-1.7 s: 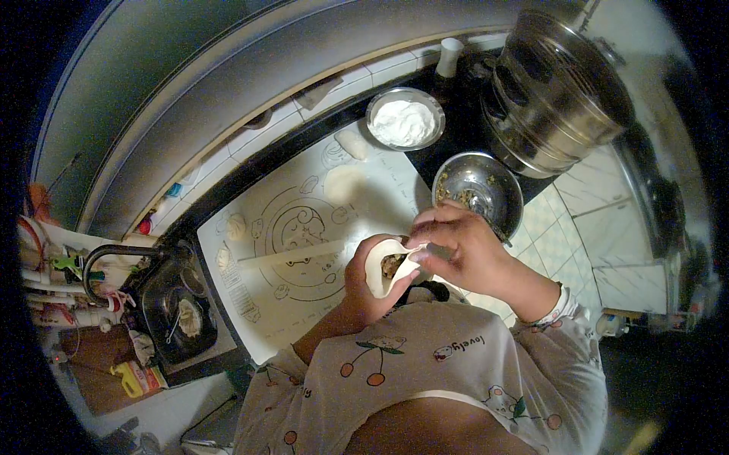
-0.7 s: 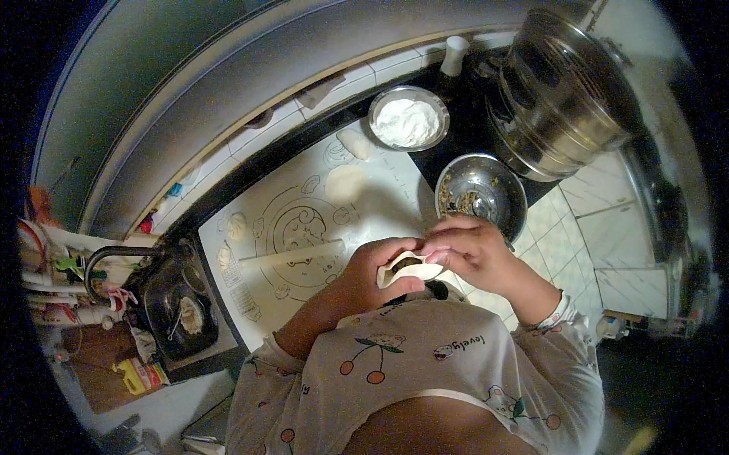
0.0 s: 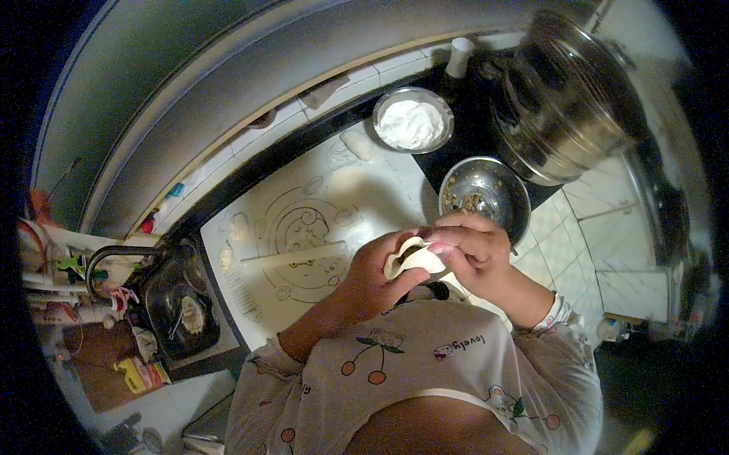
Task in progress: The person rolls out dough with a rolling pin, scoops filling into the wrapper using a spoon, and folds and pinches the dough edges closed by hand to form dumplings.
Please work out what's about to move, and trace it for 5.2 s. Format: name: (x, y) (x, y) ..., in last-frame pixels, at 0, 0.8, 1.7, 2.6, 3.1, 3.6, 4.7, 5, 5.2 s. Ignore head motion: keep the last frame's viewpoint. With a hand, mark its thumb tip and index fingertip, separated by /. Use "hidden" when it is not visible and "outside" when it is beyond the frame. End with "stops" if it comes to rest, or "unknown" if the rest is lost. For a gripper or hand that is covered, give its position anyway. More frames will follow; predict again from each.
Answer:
filled dumpling: (415, 260) (415, 271) (408, 274) (419, 301) (410, 285) (416, 277) (418, 274) (419, 279) (416, 285)
left hand: (423, 275)/(418, 236) (432, 286)/(432, 247) (431, 283)/(423, 251) (426, 322)/(435, 275) (424, 309)/(428, 269) (424, 297)/(422, 258) (428, 285)/(425, 246) (425, 292)/(426, 248) (427, 299)/(429, 249)
right hand: (433, 252)/(428, 244) (431, 267)/(427, 254) (425, 293)/(420, 276) (418, 306)/(403, 289) (415, 290)/(406, 268) (418, 280)/(416, 266) (450, 265)/(448, 258) (443, 275)/(436, 249) (424, 284)/(414, 267)

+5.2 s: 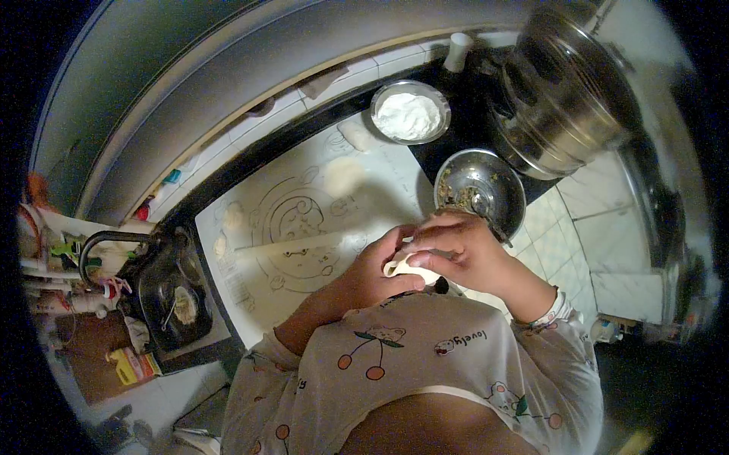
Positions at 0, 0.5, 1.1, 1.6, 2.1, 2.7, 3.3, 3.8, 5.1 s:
filled dumpling: (411, 267) (399, 259) (403, 259) (409, 268) (413, 277) (407, 264) (407, 280) (407, 268) (371, 238)
left hand: (422, 283)/(424, 233) (397, 266)/(409, 242) (401, 268)/(416, 241) (391, 247)/(419, 247) (391, 265)/(416, 259) (399, 267)/(411, 248) (399, 263)/(409, 260) (391, 249)/(410, 249) (366, 245)/(375, 213)
right hand: (419, 265)/(409, 248) (410, 255)/(409, 245) (407, 251)/(402, 240) (408, 257)/(393, 235) (411, 267)/(397, 251) (406, 254)/(397, 237) (398, 263)/(381, 245) (399, 256)/(391, 238) (387, 241)/(391, 225)

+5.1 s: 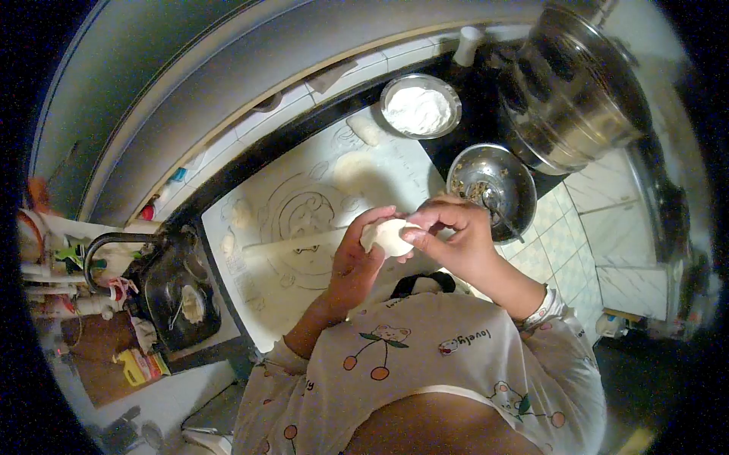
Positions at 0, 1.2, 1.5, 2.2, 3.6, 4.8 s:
filled dumpling: (390, 237) (328, 286) (327, 285) (329, 285) (284, 200) (284, 200)
round dough wrapper: (355, 169) (355, 169) (355, 169) (355, 169) (329, 198) (311, 267)
white rolling pin: (296, 243) (296, 243) (296, 243) (296, 243) (296, 243) (317, 275)
left hand: (386, 244)/(393, 211) (316, 301)/(309, 292) (316, 297)/(312, 293) (322, 292)/(317, 278) (290, 207)/(320, 201) (294, 282)/(273, 259)
right hand: (407, 240)/(411, 224) (343, 287)/(338, 278) (341, 290)/(337, 285) (335, 290)/(331, 281) (327, 194)/(330, 187) (333, 269)/(334, 252)

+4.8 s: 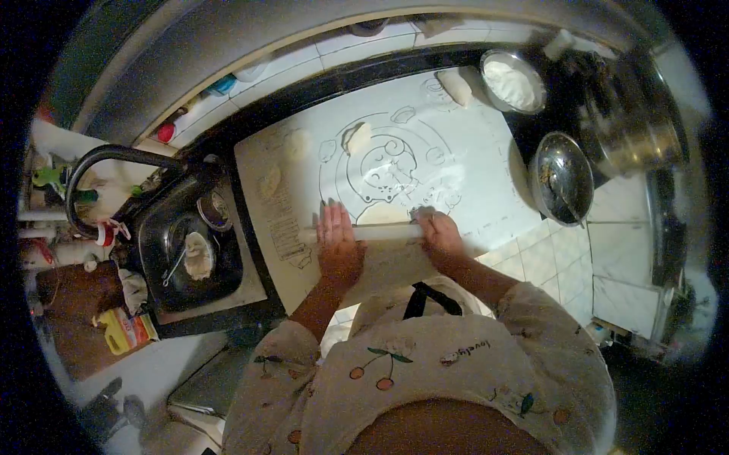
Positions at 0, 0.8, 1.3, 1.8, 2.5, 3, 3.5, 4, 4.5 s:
round dough wrapper: (384, 221) (382, 214) (392, 223) (432, 199) (513, 210) (524, 209) (527, 205) (521, 215) (502, 216)
white rolling pin: (382, 232) (380, 210) (376, 258) (374, 200) stops
metal spoon: (566, 204) (566, 204) (566, 204) (566, 204) (572, 195) (568, 178) (562, 188) (565, 204) (566, 207)
left hand: (362, 236)/(341, 205) (377, 221)/(354, 191) (375, 269)/(377, 256) (407, 212)/(426, 200) (523, 197)/(525, 189) (548, 218)/(532, 193) (551, 213)/(536, 189) (540, 227)/(534, 201) (516, 225)/(516, 202)
right hand: (416, 225)/(420, 206) (394, 202)/(386, 178) (400, 210)/(391, 195) (468, 211)/(470, 184) (582, 212)/(584, 210) (581, 174)/(578, 171) (577, 199)/(570, 189) (577, 213)/(574, 209) (588, 229)/(580, 227)

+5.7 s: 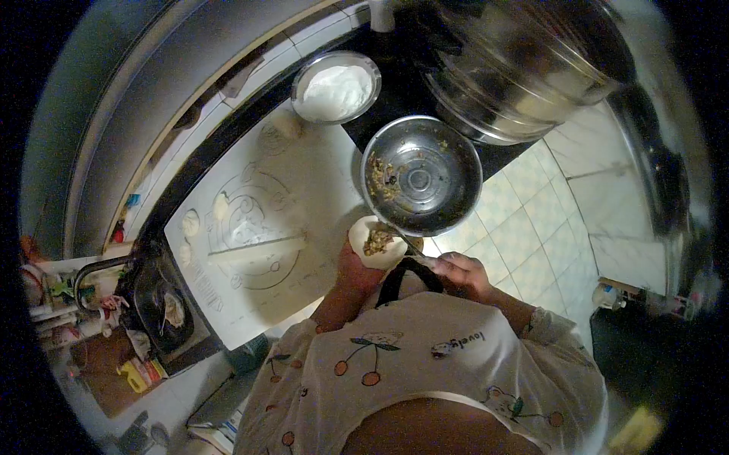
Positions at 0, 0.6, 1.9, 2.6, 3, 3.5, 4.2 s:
metal spoon: (411, 247) (435, 220) (414, 207) hidden hidden hidden (427, 192)
left hand: (401, 254)/(382, 227) (392, 257)/(372, 231) (392, 253)/(372, 230) (368, 241)/(369, 224) (387, 252)/(368, 225) (391, 254)/(375, 226) (359, 233)/(373, 224)
right hand: (438, 274)/(428, 261) (453, 234)/(449, 223) (419, 205)/(410, 197) (414, 191)/(401, 179) (430, 194)/(422, 186) (446, 166)/(431, 159) (442, 196)/(434, 191)

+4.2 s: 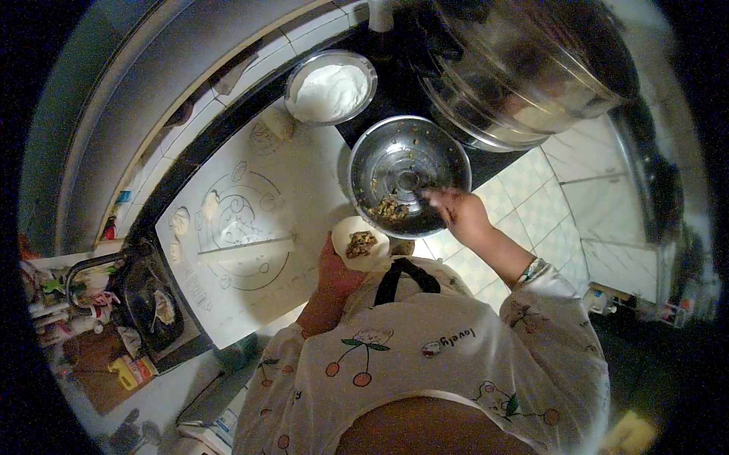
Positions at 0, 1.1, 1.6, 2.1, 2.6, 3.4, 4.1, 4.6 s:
round dough wrapper: (361, 245) (345, 244) (292, 262) (244, 266) (248, 268) (344, 250) (349, 247) (327, 251)
metal spoon: (419, 197) (439, 209) (419, 218) (419, 218) (419, 218) (433, 205) (405, 221) (401, 224)
left hand: (349, 236)/(364, 227) (312, 235)/(340, 220) (241, 243)/(284, 234) (207, 252)/(244, 234) (221, 261)/(258, 238) (310, 224)/(351, 226) (314, 224)/(354, 224) (288, 225)/(330, 225)
right hand: (434, 201)/(426, 196) (460, 228)/(456, 218) (355, 284)/(350, 265) (281, 289)/(269, 282) (280, 288)/(274, 264) (456, 220)/(455, 216) (433, 241)/(430, 236) (412, 264)/(417, 249)

